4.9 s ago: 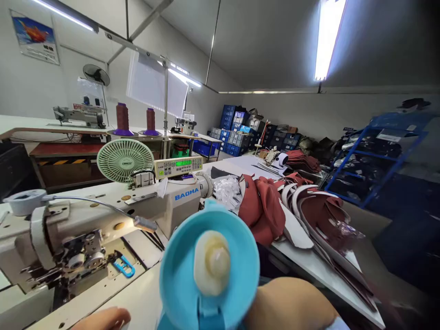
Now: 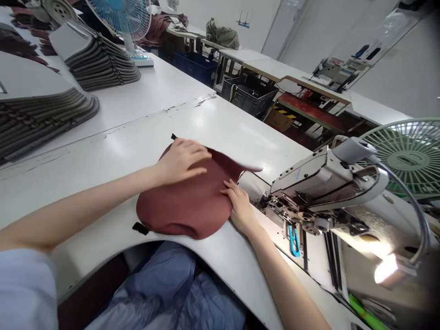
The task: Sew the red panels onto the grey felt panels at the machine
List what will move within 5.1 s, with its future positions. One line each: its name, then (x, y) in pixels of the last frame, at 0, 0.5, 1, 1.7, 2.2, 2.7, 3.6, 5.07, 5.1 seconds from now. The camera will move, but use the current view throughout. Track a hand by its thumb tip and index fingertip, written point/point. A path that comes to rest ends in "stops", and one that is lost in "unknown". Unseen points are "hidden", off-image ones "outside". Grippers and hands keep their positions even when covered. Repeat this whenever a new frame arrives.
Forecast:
red panel with grey backing: (189, 195) (203, 179) (174, 213) (166, 232) (184, 282) (207, 266) (209, 268) stops
grey felt panel with white strips: (31, 78) (31, 78) (31, 78) outside (210, 193) (241, 195) (247, 193) (247, 199) (247, 199)
left hand: (199, 172)/(205, 163) (155, 196)/(180, 197) (102, 284)/(138, 289) (68, 86)/(51, 84) (241, 213)/(248, 213) (237, 222)/(253, 220) (240, 221)/(255, 220) (247, 225)/(260, 222) (246, 225)/(259, 222)
right hand: (229, 201)/(218, 192) (230, 204)/(218, 189) (225, 190)/(219, 178) (218, 198)/(211, 181) (232, 234)/(226, 217) (238, 251)/(232, 230) (240, 251)/(233, 229) (245, 255)/(239, 233) (244, 255)/(239, 233)

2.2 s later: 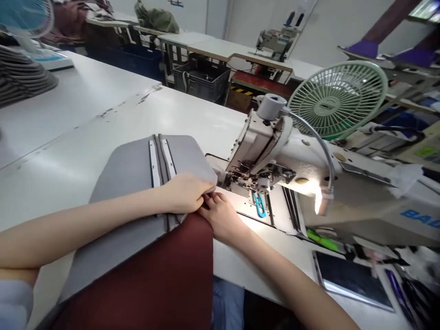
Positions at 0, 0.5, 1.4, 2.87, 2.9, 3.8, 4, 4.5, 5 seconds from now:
red panel with grey backing: (155, 284) (175, 259) (177, 260) (180, 258) (180, 258) (188, 258) (192, 257) (184, 256) (183, 246)
grey felt panel with white strips: (141, 188) (183, 178) (190, 175) (191, 180) (191, 180) (199, 179) (205, 175) (205, 173) (217, 172)
left hand: (198, 196)/(209, 193) (202, 205)/(219, 199) (205, 204)/(221, 198) (212, 205)/(226, 198) (212, 205)/(226, 198) (220, 196)/(220, 199) (217, 195)/(222, 196) unknown
right hand: (201, 219)/(192, 204) (209, 232)/(199, 215) (211, 231)/(200, 214) (216, 233)/(207, 215) (216, 233)/(207, 215) (222, 216)/(215, 205) (227, 234)/(218, 205) (222, 211)/(219, 196) (218, 232)/(210, 209)

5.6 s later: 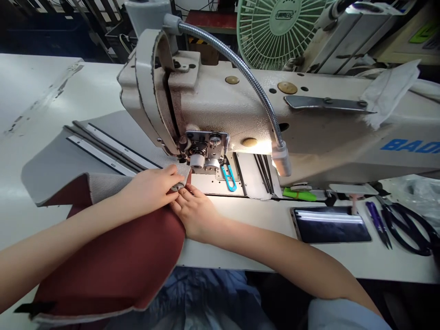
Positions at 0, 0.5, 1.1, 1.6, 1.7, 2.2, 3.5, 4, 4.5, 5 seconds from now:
red panel with grey backing: (113, 252) (111, 235) (127, 236) (133, 230) (133, 229) (132, 232) (133, 223) (133, 221) (131, 207) (124, 191)
grey felt panel with white strips: (96, 154) (98, 152) (107, 150) (108, 150) (108, 150) (106, 151) (106, 148) (104, 152) (101, 143) (105, 139)
left hand: (173, 188)/(180, 183) (183, 177)/(183, 175) (159, 197)/(163, 199) (171, 188)/(187, 175) (171, 189)/(187, 177) (169, 189)/(183, 175) (177, 183)/(186, 175) (177, 182)/(188, 175) (178, 176)/(183, 177) (181, 171)/(182, 176)
right hand: (178, 219)/(169, 198) (168, 219)/(158, 199) (167, 241)/(153, 228) (165, 240)/(153, 226) (165, 240)/(152, 225) (166, 244)/(156, 228) (175, 223)/(160, 213) (176, 222)/(160, 212) (179, 209)/(164, 201) (181, 198)/(174, 196)

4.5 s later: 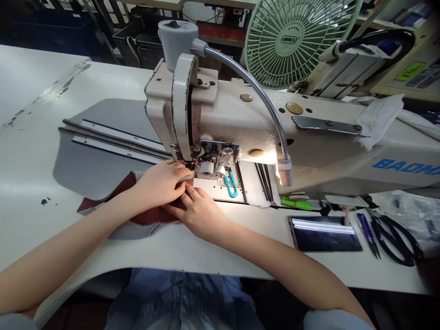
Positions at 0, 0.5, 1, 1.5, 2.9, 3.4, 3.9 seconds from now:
red panel with grey backing: (134, 209) (128, 193) (109, 202) (124, 191) (143, 148) (138, 148) (139, 149)
grey felt panel with white strips: (110, 145) (113, 141) (111, 148) (111, 134) (126, 105) (122, 106) (122, 110)
left hand: (181, 181)/(186, 181) (185, 176)/(185, 181) (167, 203)/(180, 195) (168, 198)/(181, 193) (179, 164)/(184, 171) (179, 161)/(187, 165) (180, 167)/(185, 170)
right hand: (181, 213)/(166, 205) (183, 202)/(175, 200) (168, 247)/(161, 223) (167, 236)/(167, 210) (172, 199)/(175, 178) (175, 196)/(176, 177) (176, 195)/(174, 180)

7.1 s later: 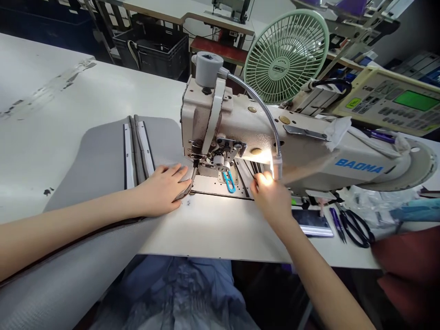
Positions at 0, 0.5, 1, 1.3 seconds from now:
red panel with grey backing: (69, 275) (65, 281) (84, 263) (99, 252)
long white strip with black edge: (260, 174) (333, 254) (173, 257) (176, 251)
right hand: (257, 183)/(256, 187) (269, 261)/(255, 264) (187, 209)/(181, 201) (187, 206)/(181, 197)

